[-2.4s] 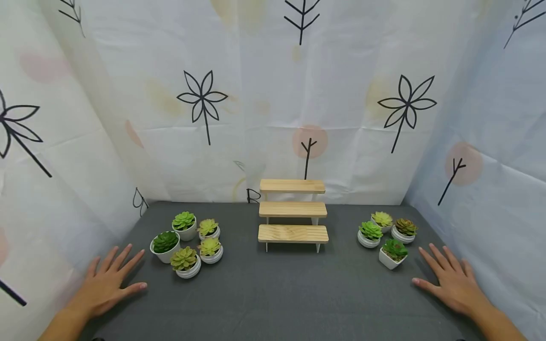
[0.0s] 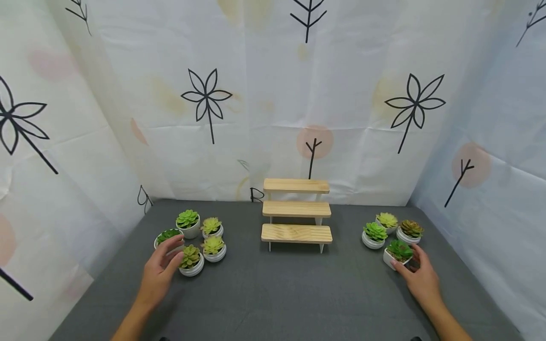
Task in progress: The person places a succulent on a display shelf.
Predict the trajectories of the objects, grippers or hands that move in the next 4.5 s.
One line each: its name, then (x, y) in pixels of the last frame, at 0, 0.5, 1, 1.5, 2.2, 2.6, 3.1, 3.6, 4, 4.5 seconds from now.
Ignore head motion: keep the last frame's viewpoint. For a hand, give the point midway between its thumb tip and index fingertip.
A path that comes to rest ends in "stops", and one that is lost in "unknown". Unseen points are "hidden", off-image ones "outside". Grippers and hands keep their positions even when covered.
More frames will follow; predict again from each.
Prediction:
dark green succulent in square white pot: (398, 255) (399, 255) (398, 254) (398, 254) (394, 251) (389, 244) (383, 237) (379, 232) (371, 226) (364, 213)
left hand: (180, 244) (203, 240) (224, 239) (242, 237) (254, 236) (257, 234) (259, 233) stops
right hand: (406, 254) (406, 259) (405, 259) (405, 258) (401, 253) (395, 247) (388, 242) (384, 237) (377, 228) (370, 215)

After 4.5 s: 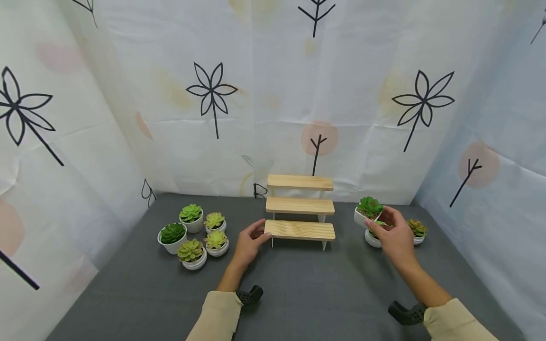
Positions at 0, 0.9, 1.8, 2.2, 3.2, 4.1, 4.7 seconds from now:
dark green succulent in square white pot: (369, 211) (362, 196) (345, 176) (337, 174) (327, 173) stops
right hand: (374, 214) (368, 197) (351, 177) (342, 174) (332, 172) (329, 172) (334, 177)

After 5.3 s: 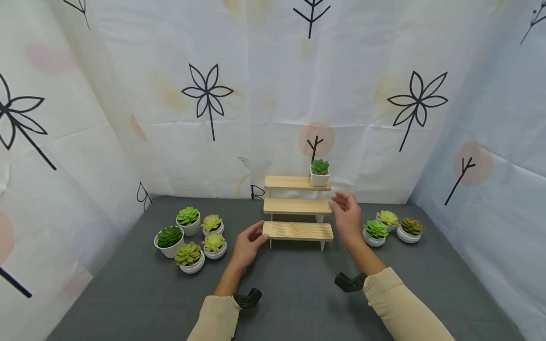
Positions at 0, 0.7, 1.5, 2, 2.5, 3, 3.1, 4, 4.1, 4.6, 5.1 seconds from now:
right hand: (333, 198) (344, 228) (371, 240) (388, 235) (390, 232) (384, 232) (383, 232) (379, 234) (380, 235) (379, 236) (376, 239)

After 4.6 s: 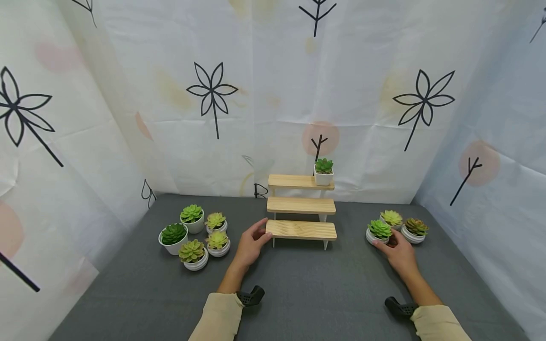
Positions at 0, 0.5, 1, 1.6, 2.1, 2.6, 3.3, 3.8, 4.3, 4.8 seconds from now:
bright green succulent in round ribbed white pot: (379, 233) (375, 235) (372, 234) (364, 224) (355, 212) (349, 202) (334, 198) (329, 197) (326, 197) (325, 196)
right hand: (383, 236) (380, 239) (377, 239) (368, 229) (357, 215) (349, 206) (336, 201) (330, 201) stops

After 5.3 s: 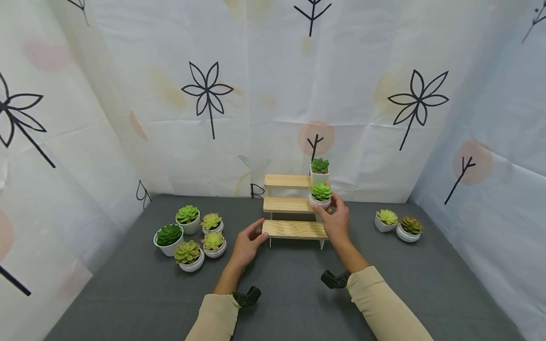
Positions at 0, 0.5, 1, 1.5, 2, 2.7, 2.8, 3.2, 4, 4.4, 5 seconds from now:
right hand: (321, 199) (327, 204) (341, 214) (359, 224) (377, 231) (402, 237) (406, 238) (416, 238) (417, 231) (415, 232) (412, 239)

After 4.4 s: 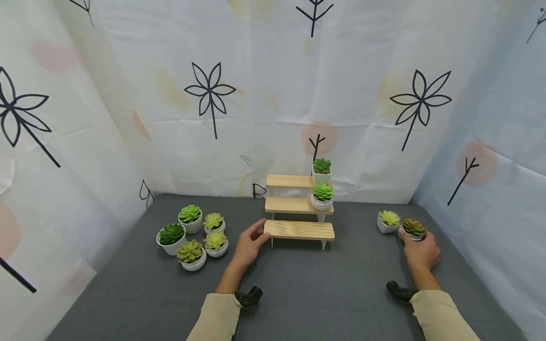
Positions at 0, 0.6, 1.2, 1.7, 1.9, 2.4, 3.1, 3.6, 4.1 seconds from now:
reddish-brown succulent in round white pot: (413, 230) (409, 238) (397, 248) (378, 249) (368, 246) (352, 234) (331, 226) (320, 226) (312, 224)
right hand: (418, 233) (414, 240) (401, 250) (379, 250) (370, 247) (353, 236) (333, 228) (321, 229) (313, 227)

